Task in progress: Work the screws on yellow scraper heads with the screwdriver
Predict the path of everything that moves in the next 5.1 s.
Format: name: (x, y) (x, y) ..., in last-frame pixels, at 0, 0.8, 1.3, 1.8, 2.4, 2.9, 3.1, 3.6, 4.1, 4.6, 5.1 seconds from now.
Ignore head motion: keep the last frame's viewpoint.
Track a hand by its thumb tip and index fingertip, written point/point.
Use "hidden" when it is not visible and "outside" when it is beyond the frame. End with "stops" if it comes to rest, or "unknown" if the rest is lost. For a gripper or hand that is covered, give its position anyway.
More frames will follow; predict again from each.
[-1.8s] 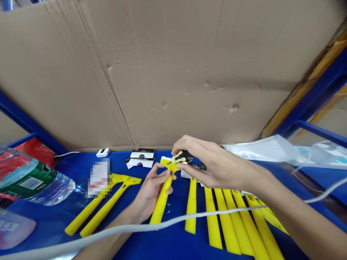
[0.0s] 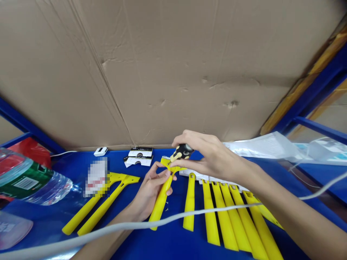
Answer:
yellow and black screwdriver: (180, 152) (181, 153) (187, 153) (179, 145) (220, 110) (215, 110) (222, 108) (234, 105) (248, 102) (220, 117) (192, 131)
yellow scraper: (162, 195) (161, 191) (158, 183) (161, 184) (175, 142) (180, 142) (183, 139) (186, 136) (188, 133) (181, 150) (179, 195)
black and white card sleeve: (141, 152) (141, 152) (141, 152) (141, 152) (143, 153) (144, 153) (148, 154) (153, 147) (166, 161) (168, 160) (177, 164)
left hand: (173, 172)/(165, 168) (171, 170)/(164, 166) (165, 166)/(159, 158) (167, 168)/(162, 152) (148, 156)/(137, 145) (149, 155)/(130, 144) (146, 155)/(134, 144) (153, 159)/(153, 159) (159, 168)/(165, 167) (163, 172)/(170, 170) (170, 170)/(164, 155)
right hand: (174, 165)/(173, 149) (174, 165)/(181, 154) (195, 157)/(200, 155) (175, 158)/(182, 154) (192, 128)/(207, 125) (195, 127)/(208, 126) (198, 124)/(213, 123) unknown

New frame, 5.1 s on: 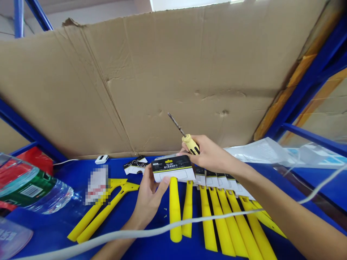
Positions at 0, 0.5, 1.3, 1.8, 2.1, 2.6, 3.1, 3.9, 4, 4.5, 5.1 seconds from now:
yellow and black screwdriver: (187, 139) (181, 150) (189, 150) (194, 136) (196, 134) (195, 140) (188, 141) (180, 161) (182, 158) (191, 149) (183, 154)
yellow scraper: (175, 199) (164, 200) (160, 210) (170, 194) (172, 194) (171, 201) (182, 189) (191, 215) stops
black and white card sleeve: (173, 169) (170, 170) (168, 188) (180, 162) (180, 162) (180, 166) (187, 162) (186, 179) stops
yellow scraper: (108, 209) (108, 209) (108, 209) (108, 209) (108, 209) (108, 209) (108, 209) (108, 209) (108, 209) (112, 204) (146, 191)
left hand: (167, 175)/(162, 162) (168, 171)/(178, 187) (170, 187)/(167, 209) (174, 180)/(188, 182) (177, 184)/(188, 181) (173, 184)/(191, 205) (186, 208)/(184, 185) (185, 245)/(183, 211) (169, 233)/(170, 209) (117, 202)/(119, 194) (144, 185)/(145, 176)
right hand: (179, 156)/(187, 154) (186, 166)/(184, 165) (171, 173)/(174, 168) (181, 150)/(183, 148) (182, 146)/(186, 150) (181, 157)/(187, 156) (185, 151)/(186, 150) (180, 169)/(184, 165) (181, 165)/(184, 162) (189, 158)/(197, 158) (176, 169)/(177, 163)

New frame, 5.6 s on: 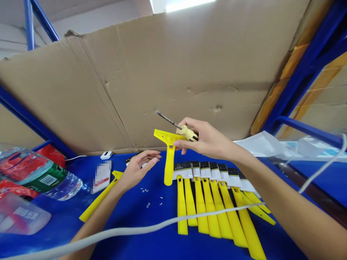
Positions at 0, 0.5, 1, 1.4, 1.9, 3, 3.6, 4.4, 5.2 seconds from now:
yellow and black screwdriver: (184, 131) (200, 124) (235, 110) (271, 100) (271, 98) (306, 70) (197, 127) (168, 156) (166, 153)
yellow scraper: (170, 157) (196, 142) (239, 139) (283, 133) (286, 132) (273, 105) (204, 152) (182, 171) (181, 172)
thin metal blade: hidden (139, 166) (184, 167) (259, 190) (258, 196) (279, 162) (170, 151) (156, 163) (158, 166)
yellow plastic clamp plate: (258, 201) (258, 201) (258, 201) (258, 201) (260, 188) (272, 154) (165, 152) (148, 161) (151, 153)
yellow scraper with card sleeve: (244, 214) (244, 214) (244, 214) (244, 214) (261, 217) (259, 222) stops
left hand: (157, 159)/(159, 155) (148, 164)/(148, 162) (193, 167)/(194, 168) (260, 203)/(263, 194) (257, 194)/(253, 186) (284, 159)/(278, 157) (172, 146)/(171, 140) (159, 155)/(157, 151) (158, 154)/(158, 152)
right hand: (174, 145)/(180, 138) (198, 132)/(205, 135) (226, 122)/(246, 127) (258, 113)/(279, 118) (257, 113)/(282, 119) (272, 90)/(287, 102) (193, 137)/(202, 140) (161, 164)/(169, 163) (161, 163)/(165, 167)

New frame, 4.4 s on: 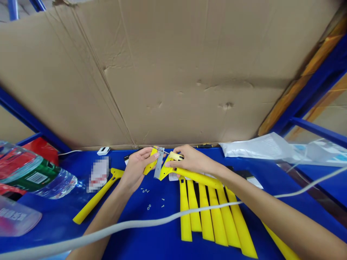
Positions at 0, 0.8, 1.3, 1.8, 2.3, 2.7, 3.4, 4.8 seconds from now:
yellow and black screwdriver: (173, 155) (171, 153) (185, 149) (176, 154) (172, 161) (172, 158) (174, 157) (174, 160)
yellow scraper: (190, 174) (188, 175) (200, 180) (195, 180) (189, 184) (190, 182) (188, 181) (186, 181)
thin metal blade: (159, 163) (162, 166) (171, 163) (164, 171) (166, 176) (164, 170) (161, 172) (170, 154)
yellow plastic clamp plate: (151, 161) (155, 152) (150, 157) (153, 153) (152, 161) (155, 162) (165, 163) (163, 167)
left hand: (163, 155)/(160, 150) (162, 154)/(161, 151) (151, 149)/(161, 149) (153, 152)/(150, 153) (156, 151)/(154, 150) (161, 156)/(160, 157) (167, 160)/(169, 157) (168, 162)/(164, 157)
right hand: (165, 164)/(173, 163) (166, 164)/(169, 168) (173, 162)/(177, 164) (168, 169)/(171, 167) (168, 170)/(168, 172) (164, 169)/(166, 170) (165, 166)/(167, 165) (163, 167)/(166, 173)

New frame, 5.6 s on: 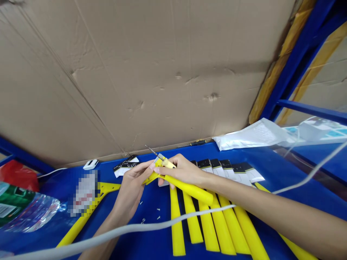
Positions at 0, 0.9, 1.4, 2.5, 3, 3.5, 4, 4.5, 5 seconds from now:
yellow and black screwdriver: (165, 162) (164, 164) (164, 165) (164, 164) (165, 164) (166, 161) (169, 159) (169, 157) (183, 144)
yellow scraper: (180, 185) (180, 186) (181, 188) (180, 188) (181, 188) (177, 185) (175, 183) (173, 181) (177, 169)
thin metal blade: (160, 157) (157, 156) (154, 158) (154, 156) (157, 156) (153, 156) (151, 155) (152, 153) (160, 134)
yellow plastic clamp plate: (153, 172) (152, 170) (151, 171) (152, 168) (153, 169) (154, 162) (153, 161) (154, 158) (163, 140)
left hand: (156, 165)/(157, 160) (154, 165)/(153, 162) (151, 163)/(151, 161) (152, 164)/(150, 159) (152, 165)/(151, 158) (146, 163)/(147, 156) (138, 160)/(144, 153) (146, 164)/(147, 167) (138, 186)/(136, 185)
right hand: (150, 172)/(157, 180) (150, 176)/(159, 181) (151, 177)/(159, 183) (150, 175)/(159, 183) (152, 177)/(159, 182) (152, 170)/(157, 178) (154, 169)/(154, 173) (153, 167)/(156, 173) (161, 147)/(161, 159)

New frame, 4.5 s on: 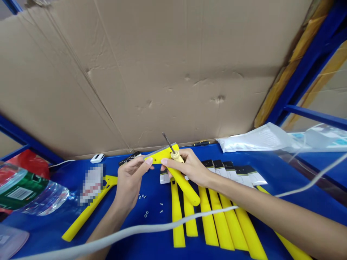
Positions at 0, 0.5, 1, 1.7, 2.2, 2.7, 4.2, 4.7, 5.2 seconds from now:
yellow and black screwdriver: (175, 155) (191, 142) (184, 146) (175, 154) (168, 160) (165, 168) (167, 164) (176, 156) (174, 157)
yellow scraper: (178, 177) (184, 165) (182, 171) (180, 180) (179, 186) (178, 192) (175, 189) (177, 180) (177, 182)
thin metal blade: (159, 149) (169, 132) (164, 138) (157, 149) (155, 160) (152, 169) (152, 163) (160, 151) (158, 153)
yellow plastic clamp plate: (161, 155) (171, 138) (167, 143) (159, 154) (157, 164) (155, 173) (154, 167) (161, 156) (160, 158)
small metal nut: (147, 212) (147, 212) (148, 213) (149, 195) (149, 187) (144, 175) (150, 172) (155, 160) (153, 162)
left hand: (153, 160)/(153, 162) (144, 180)/(142, 180) (154, 218)/(150, 216) (151, 193)/(150, 197) (149, 185)/(149, 190) (141, 176)/(142, 175) (140, 170)/(143, 167) (152, 200)/(150, 196) (153, 194)/(153, 197)
right hand: (160, 163)/(163, 169) (170, 144)/(168, 156) (165, 151)/(166, 162) (158, 163)/(161, 171) (156, 170)/(160, 178) (156, 179)/(157, 185) (155, 173)/(156, 180) (161, 163)/(160, 170) (160, 167)/(160, 171)

